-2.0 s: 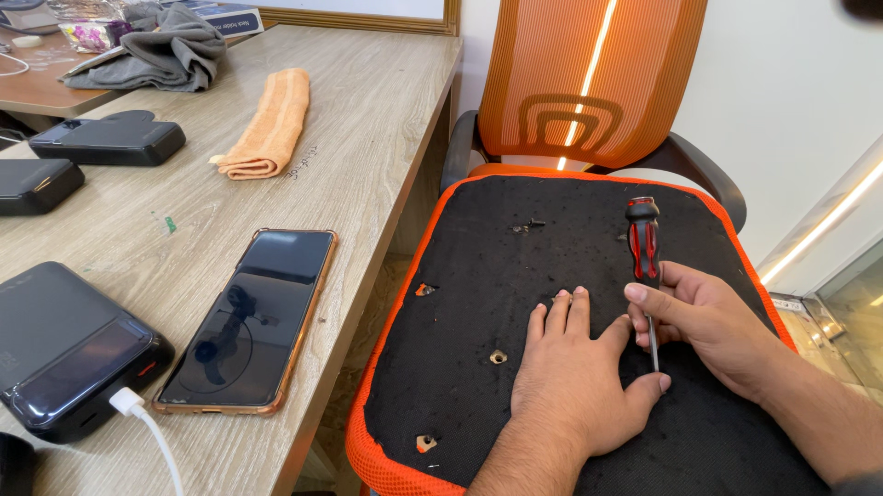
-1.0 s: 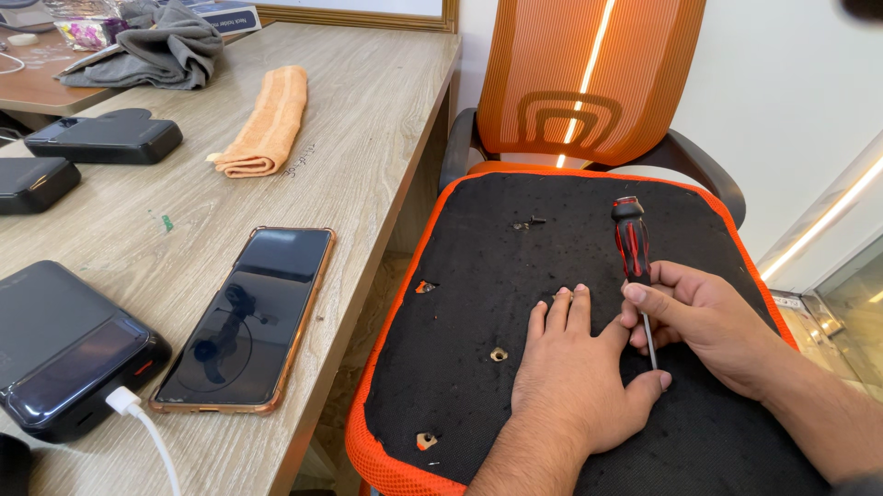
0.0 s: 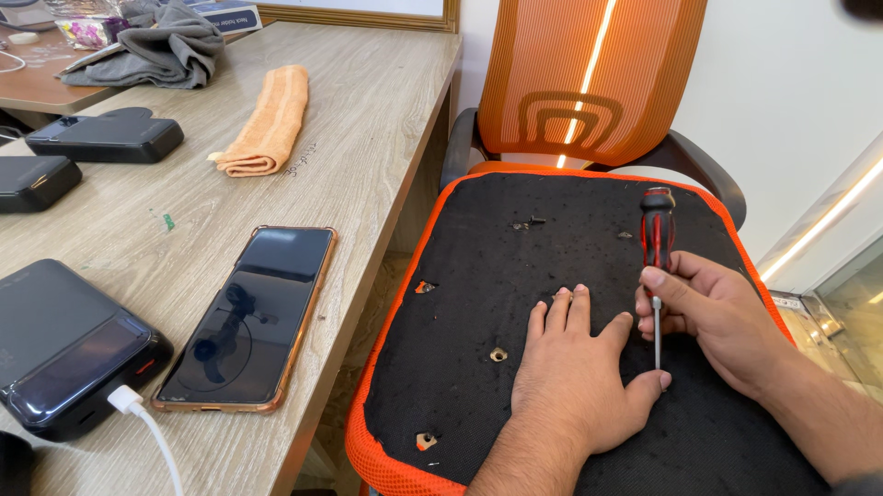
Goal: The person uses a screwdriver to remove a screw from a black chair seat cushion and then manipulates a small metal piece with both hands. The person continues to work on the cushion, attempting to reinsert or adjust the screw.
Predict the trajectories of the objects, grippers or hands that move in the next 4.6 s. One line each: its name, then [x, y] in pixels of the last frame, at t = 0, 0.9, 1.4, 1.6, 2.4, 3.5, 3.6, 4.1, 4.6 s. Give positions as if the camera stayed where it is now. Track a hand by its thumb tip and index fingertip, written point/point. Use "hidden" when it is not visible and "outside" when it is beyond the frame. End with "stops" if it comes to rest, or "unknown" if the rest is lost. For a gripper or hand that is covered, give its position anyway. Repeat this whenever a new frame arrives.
red and black screwdriver: [657, 262] [716, 230] [663, 198] [644, 220] [636, 240] [685, 221] [666, 228] [638, 236] [628, 240]
left hand: [665, 381]/[621, 314] [658, 373]/[608, 310] [656, 370]/[607, 312] [657, 373]/[603, 316] [646, 396]/[608, 322] outside/[558, 333] outside/[563, 335] outside/[594, 339] outside/[594, 341]
right hand: [654, 272]/[644, 283] [701, 232]/[701, 219] [671, 177]/[661, 179] [650, 198]/[642, 204] [639, 217]/[631, 223] [666, 206]/[678, 194] [646, 218]/[658, 200] [610, 238]/[620, 219] [602, 245]/[611, 222]

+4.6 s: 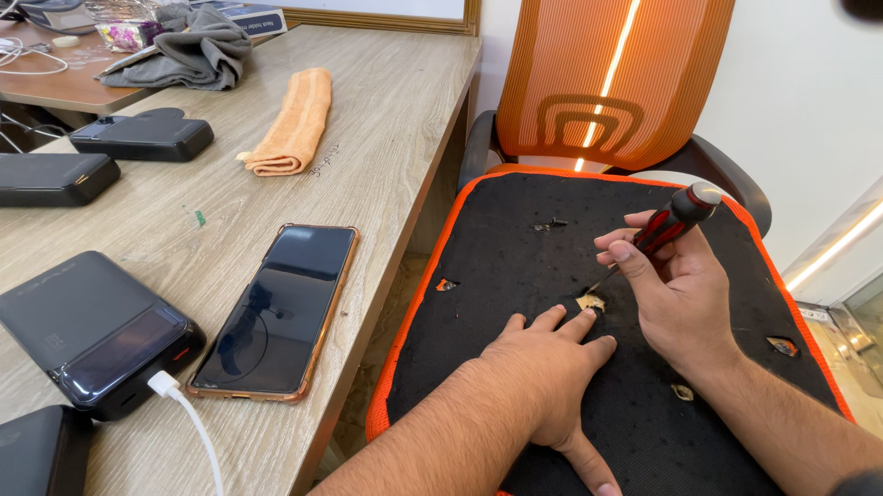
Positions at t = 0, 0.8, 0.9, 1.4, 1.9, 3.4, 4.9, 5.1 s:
red and black screwdriver: [647, 242] [656, 233] [655, 234] [639, 222] [631, 223] [600, 215] [642, 239] [641, 241]
left hand: outside/[610, 343] outside/[610, 338] outside/[611, 339] outside/[607, 338] outside/[608, 339] [637, 340]/[620, 215] [653, 302]/[653, 182] [629, 272]/[647, 189]
right hand: [621, 247]/[629, 225] [633, 239]/[633, 215] [632, 241]/[631, 216] [621, 241]/[602, 232] [600, 258]/[595, 264] [614, 265]/[600, 237] [622, 258]/[631, 234] [622, 263]/[624, 236]

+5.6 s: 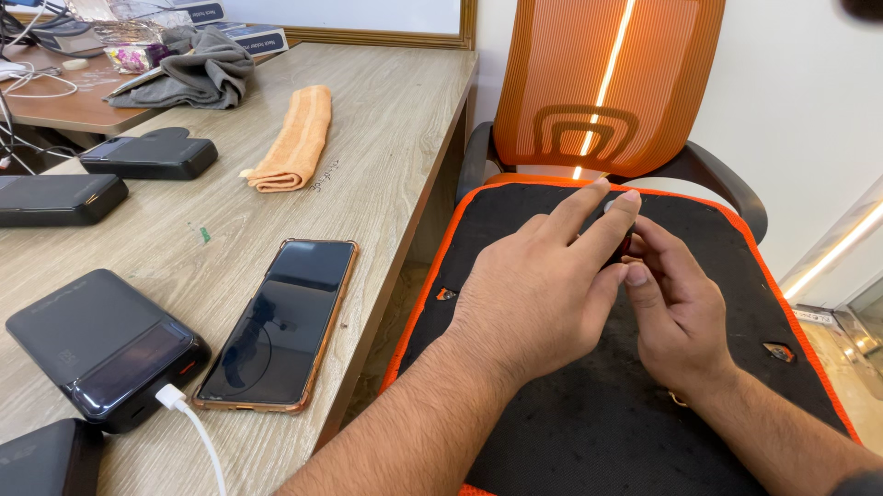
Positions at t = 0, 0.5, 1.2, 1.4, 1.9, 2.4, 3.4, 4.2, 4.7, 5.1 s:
red and black screwdriver: [622, 245] [639, 252] [623, 250] [619, 249] [635, 243] [613, 230] [618, 248] [625, 238] [612, 239] [619, 244]
left hand: [618, 275]/[625, 196] [620, 283]/[647, 208] [615, 255]/[605, 244] [614, 250]/[614, 227] [622, 249]/[616, 248] [624, 238]/[607, 237] [611, 247]/[608, 234] [616, 248]/[615, 229] [603, 253]/[604, 234] [614, 254]/[612, 235]
right hand: [630, 269]/[630, 221] [617, 277]/[611, 243] [603, 282]/[586, 272] [597, 287]/[601, 259] [603, 284]/[599, 263] [602, 279]/[602, 249] [598, 283]/[600, 253] [597, 276]/[597, 262] [602, 276]/[599, 247] [598, 278]/[600, 247]

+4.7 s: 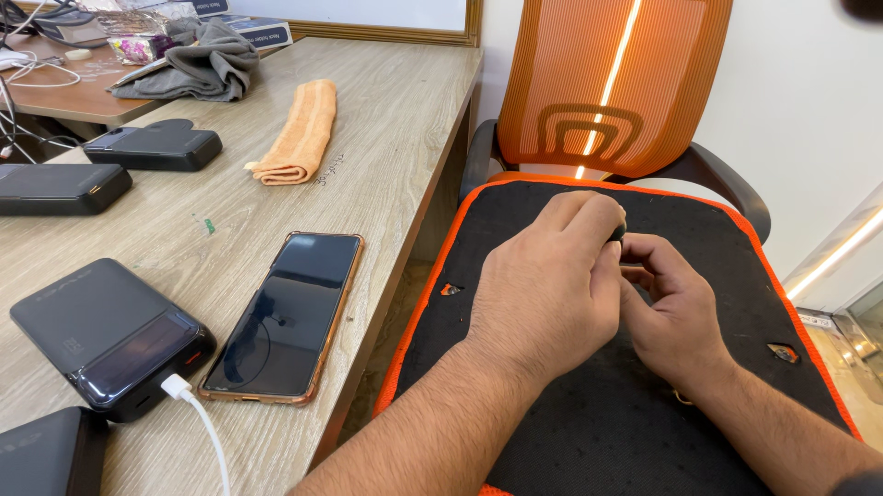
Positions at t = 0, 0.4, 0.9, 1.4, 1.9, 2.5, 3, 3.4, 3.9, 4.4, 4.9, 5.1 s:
red and black screwdriver: [620, 238] [626, 243] [638, 241] [644, 246] [633, 232] [620, 216] [631, 250] [607, 240] [609, 260] [611, 282] [585, 285] [608, 289]
left hand: [611, 252]/[612, 233] [622, 253]/[620, 234] [628, 260]/[633, 224] [624, 262]/[648, 210] [615, 262]/[629, 209] [610, 273]/[626, 214] [638, 260]/[621, 236] [606, 258]/[602, 212] [617, 247]/[607, 225] [641, 271]/[615, 212] [635, 250]/[569, 246] [684, 260]/[644, 267]
right hand: [608, 275]/[605, 246] [605, 277]/[606, 246] [616, 270]/[616, 247] [614, 270]/[610, 263] [607, 274]/[595, 262] [602, 281]/[608, 251] [603, 285]/[607, 279] [604, 288]/[597, 263] [593, 301]/[598, 259] [602, 305]/[590, 281] [645, 313]/[617, 266] [666, 246]/[630, 233]

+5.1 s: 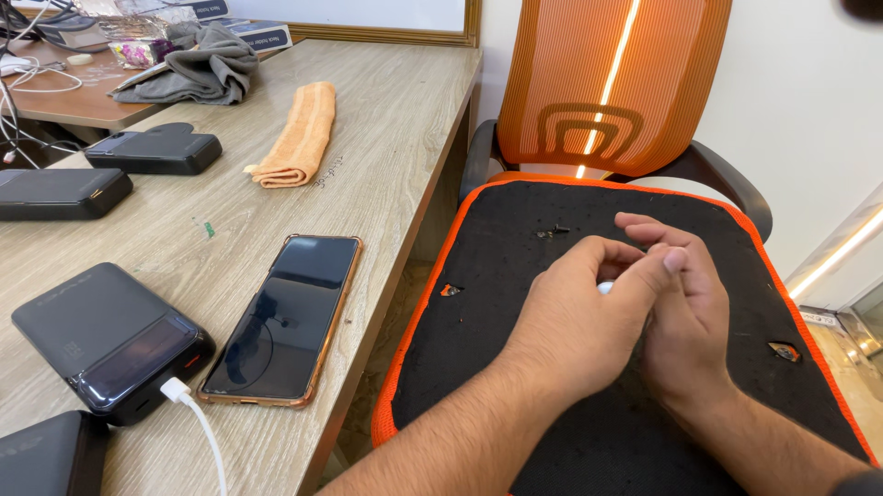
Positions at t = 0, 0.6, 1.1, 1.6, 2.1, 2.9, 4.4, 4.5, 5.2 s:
red and black screwdriver: [606, 288] [684, 369] [684, 363] [686, 361] [608, 297] [584, 292] [580, 300] [584, 302] [589, 289]
left hand: [681, 258]/[642, 265] [818, 426]/[680, 268] [757, 387]/[699, 328] [774, 393]/[715, 284] [653, 293]/[641, 296] [609, 304]/[582, 304] [571, 328]/[575, 267] [582, 328]/[591, 267] [591, 301]/[551, 275]
right hand: [664, 245]/[628, 232] [721, 247]/[633, 248] [705, 257]/[629, 265] [711, 252]/[641, 263] [655, 280]/[665, 265] [637, 297]/[645, 302] [569, 318]/[554, 288] stops

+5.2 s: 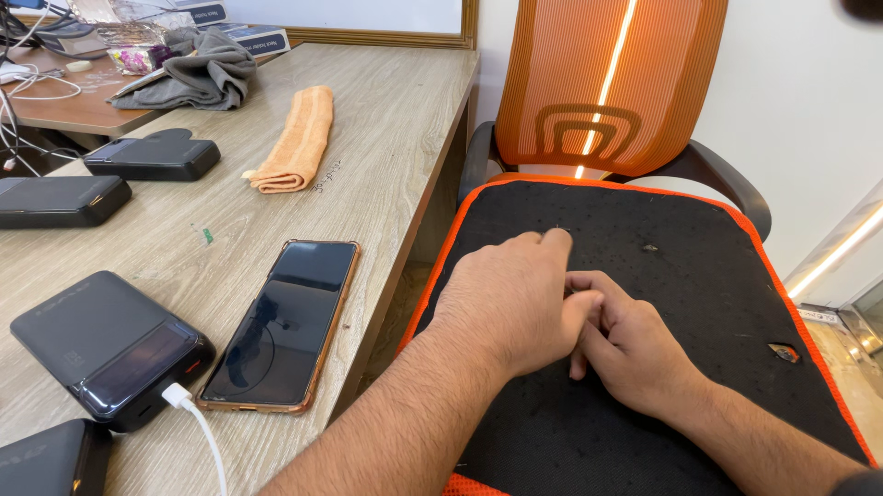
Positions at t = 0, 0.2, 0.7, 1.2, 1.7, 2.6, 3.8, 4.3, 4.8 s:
red and black screwdriver: [585, 289] [587, 285] [590, 276] [581, 279] [583, 272] [587, 259] [588, 272] [596, 259] [592, 253]
left hand: [587, 301]/[546, 275] [596, 296]/[548, 286] [640, 291]/[571, 278] [607, 293]/[566, 276] [597, 268]/[545, 272] [597, 283]/[568, 234] [609, 284]/[564, 251] [605, 277]/[589, 227] [612, 254]/[582, 230]
right hand: [564, 313]/[555, 285] [566, 314]/[555, 286] [582, 304]/[569, 313] [579, 304]/[556, 291] [578, 306]/[558, 283] [588, 292]/[571, 272] [585, 304]/[569, 271] [595, 287]/[578, 283] [585, 295]/[581, 294]

